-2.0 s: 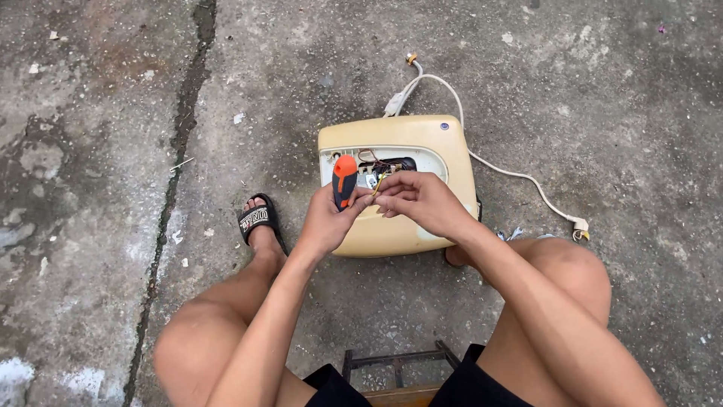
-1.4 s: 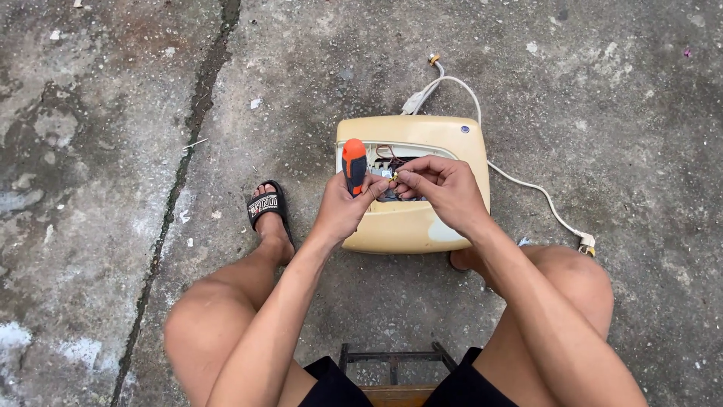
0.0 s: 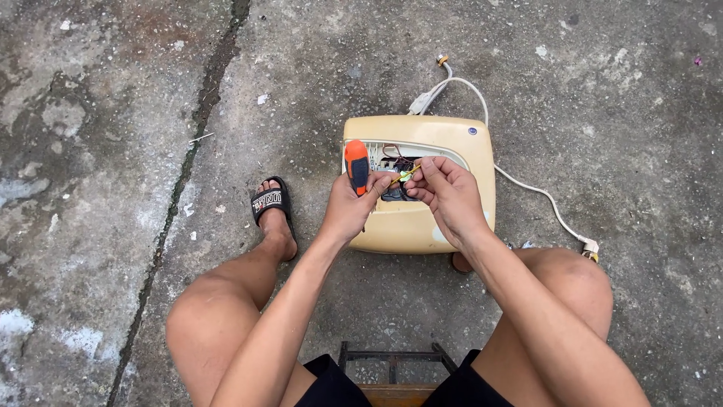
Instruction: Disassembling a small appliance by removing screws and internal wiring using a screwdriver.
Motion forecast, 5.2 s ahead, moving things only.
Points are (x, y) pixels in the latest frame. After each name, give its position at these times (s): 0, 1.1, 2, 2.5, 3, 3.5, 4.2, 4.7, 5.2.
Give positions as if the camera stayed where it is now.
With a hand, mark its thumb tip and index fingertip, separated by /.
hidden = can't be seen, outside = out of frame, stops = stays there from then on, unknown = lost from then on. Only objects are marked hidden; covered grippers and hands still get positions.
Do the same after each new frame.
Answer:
orange and dark blue screwdriver: (358, 173) (360, 177) (359, 182) (364, 190) (371, 190) (354, 189) (355, 188) (362, 187) (362, 184)
yellow-green ground wire: (403, 175) (378, 179) (381, 179) (376, 182) (387, 178) (387, 179) (388, 178) (396, 179) (396, 179)
left hand: (391, 171)/(369, 189) (386, 183)/(383, 177) (387, 187)/(383, 183) (379, 200)/(372, 196) (389, 192)/(375, 200) (383, 194)/(379, 193) (388, 195)/(388, 188) (395, 195)/(393, 190) (397, 190)/(391, 186)
right hand: (426, 161)/(417, 165) (400, 182)/(394, 179) (398, 185)/(392, 182) (404, 188)/(400, 184) (407, 190)/(404, 182) (410, 190)/(406, 182) (412, 195)/(408, 181) (414, 191)/(408, 184) (412, 189)/(408, 183)

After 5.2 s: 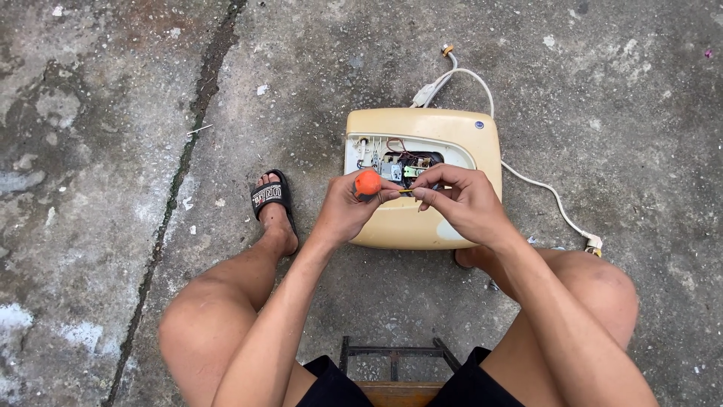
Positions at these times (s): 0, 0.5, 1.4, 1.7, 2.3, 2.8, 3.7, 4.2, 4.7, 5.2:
orange and dark blue screwdriver: (365, 187) (359, 182) (333, 196) (328, 192) (344, 173) (328, 161) (367, 176) (364, 177) (358, 179) (352, 174)
yellow-green ground wire: (406, 191) (401, 186) (331, 264) (388, 233) stops
left hand: (401, 192)/(394, 189) (392, 184)/(389, 181) (334, 212)/(330, 201) (327, 206)/(322, 201) (360, 182)/(351, 185) (356, 168)/(340, 173) (394, 189)/(377, 183) (390, 189)/(373, 185) (387, 191)/(377, 192) (378, 174)/(369, 178)
right hand: (417, 192)/(413, 186) (415, 186)/(415, 179) (420, 221)/(416, 210) (401, 192)/(398, 172) (384, 190)/(387, 171) (394, 192)/(392, 172) (384, 172)/(386, 164) (391, 165)/(393, 167) (426, 187)/(430, 176) (431, 169)/(429, 151)

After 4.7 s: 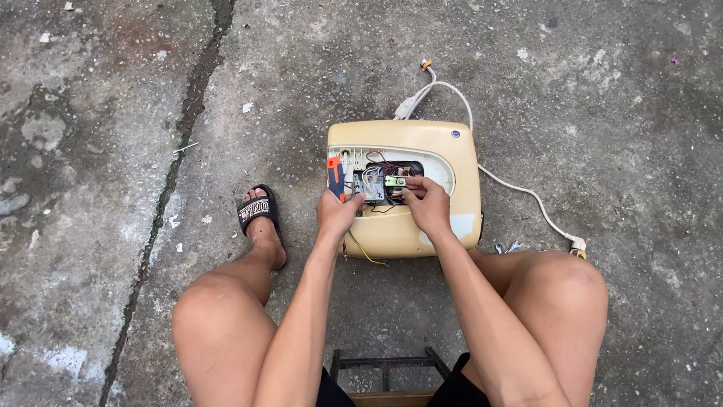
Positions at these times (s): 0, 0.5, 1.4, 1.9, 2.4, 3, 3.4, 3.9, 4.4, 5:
orange and dark blue screwdriver: (337, 187) (331, 181) (335, 186) (336, 182) (339, 182) (343, 186) (337, 183) (334, 186) (328, 173) (338, 142)
gray thermostat module: (369, 185) (370, 180) (369, 180) (369, 178) (371, 179) (367, 178) (366, 180) (369, 180) (365, 164) (387, 153)
brown and white wire bundle: (376, 159) (376, 159) (380, 162) (381, 161) (382, 163) (383, 159) (386, 156) (379, 162) (385, 130) (426, 121)
left hand: (365, 197)/(356, 198) (356, 181)/(347, 185) (363, 187)/(351, 187) (363, 183)/(351, 185) (364, 189)/(350, 189) (368, 192)/(356, 197) (361, 189)/(351, 190) (358, 192)/(347, 192) (357, 167)/(344, 172) (367, 140)/(364, 156)
right hand: (405, 192)/(408, 181) (408, 174)/(405, 156) (398, 172)/(393, 168) (398, 168)/(397, 168) (398, 169)/(400, 169) (396, 165)/(402, 164) (399, 164)/(399, 164) (407, 171)/(408, 171) (422, 125)/(417, 122) (478, 132)/(478, 118)

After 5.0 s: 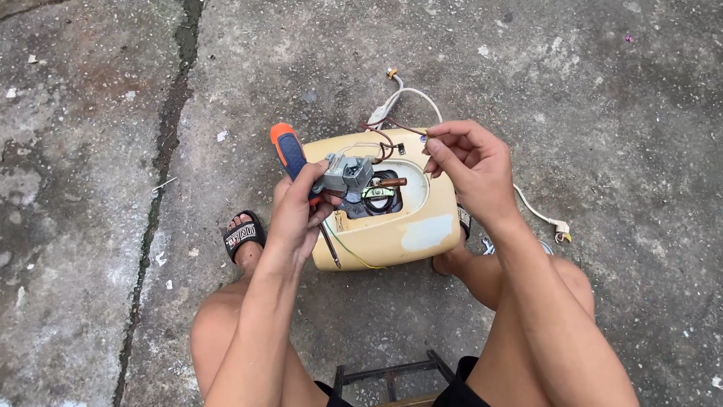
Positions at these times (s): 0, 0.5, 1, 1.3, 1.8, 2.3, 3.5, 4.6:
orange and dark blue screwdriver: (298, 170) (297, 153) (310, 168) (306, 167) (305, 161) (318, 160) (324, 165) (347, 190)
gray thermostat module: (345, 175) (352, 151) (357, 164) (352, 172) (348, 166) (358, 168) (360, 175) (373, 185)
brown and white wire bundle: (384, 137) (372, 110) (408, 171) (396, 189) (388, 190) (395, 189) (405, 183) (402, 197)
left hand: (326, 165)/(327, 179) (330, 150)/(322, 164) (343, 168)/(338, 158) (341, 167)/(338, 157) (358, 171)/(333, 172) (365, 178)/(339, 173) (365, 181)/(337, 179) (348, 196)/(340, 197)
right hand: (431, 144)/(429, 130) (419, 119)/(411, 113) (397, 146)/(395, 136) (382, 168)/(378, 162) (374, 170)/(372, 163) (381, 171)/(382, 165) (395, 184)/(390, 179) (398, 193)/(394, 191)

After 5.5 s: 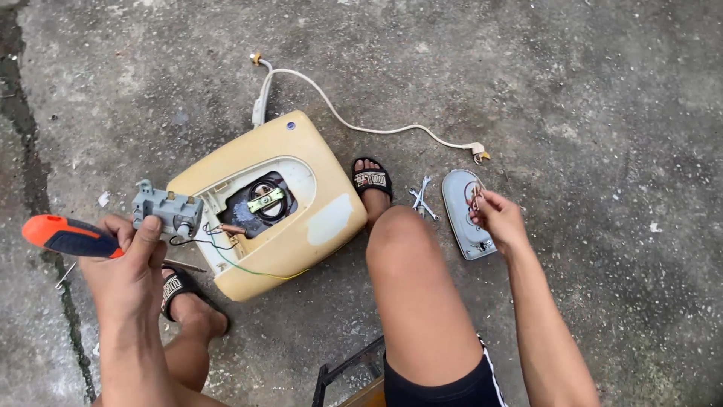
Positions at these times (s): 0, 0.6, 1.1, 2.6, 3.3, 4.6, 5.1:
orange and dark blue screwdriver: (96, 242) (152, 273) (590, 169) (129, 240) (119, 189) (419, 136) (509, 283)
gray thermostat module: (167, 210) (223, 244) (505, 217) hidden hidden hidden (472, 241)
left hand: (154, 217)/(126, 251) (223, 246)/(203, 273) (599, 205)/(582, 188) (123, 224)/(147, 233) (124, 190)/(109, 180) (213, 256)/(202, 241) (245, 254)/(221, 262)
right hand: (477, 201)/(472, 193) (485, 237)/(486, 230) (583, 216)/(574, 174) (452, 141)/(376, 150) (230, 68)/(231, 102) (496, 144)/(478, 124) (493, 294)/(500, 287)

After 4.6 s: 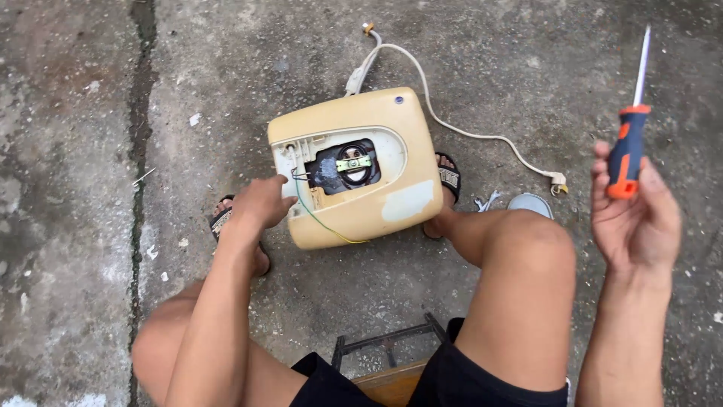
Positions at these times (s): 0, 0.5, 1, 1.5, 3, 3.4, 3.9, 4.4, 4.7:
orange and dark blue screwdriver: (629, 133) (556, 325) (550, 288) (505, 254) (464, 268) (464, 268) hidden hidden hidden
beige water heater with power cord: (355, 168) (355, 168) (355, 168) (355, 168) (363, 185) (375, 222) (376, 240) (378, 250) (377, 242)
left hand: (294, 200)/(286, 184) (318, 209)/(293, 209) (300, 211)/(276, 212) (320, 210)/(291, 194) (306, 202)/(300, 197) (307, 266)/(323, 271) (295, 295)/(297, 288) (300, 181)/(310, 192) (305, 168)/(314, 183)
right hand: (641, 174)/(620, 149) (532, 330)/(540, 326) (524, 289)/(538, 290) (497, 261)/(494, 256) (336, 179)/(331, 117) (350, 245)/(351, 179) (373, 287)/(367, 233) (382, 324)/(358, 263) (376, 319)/(357, 260)

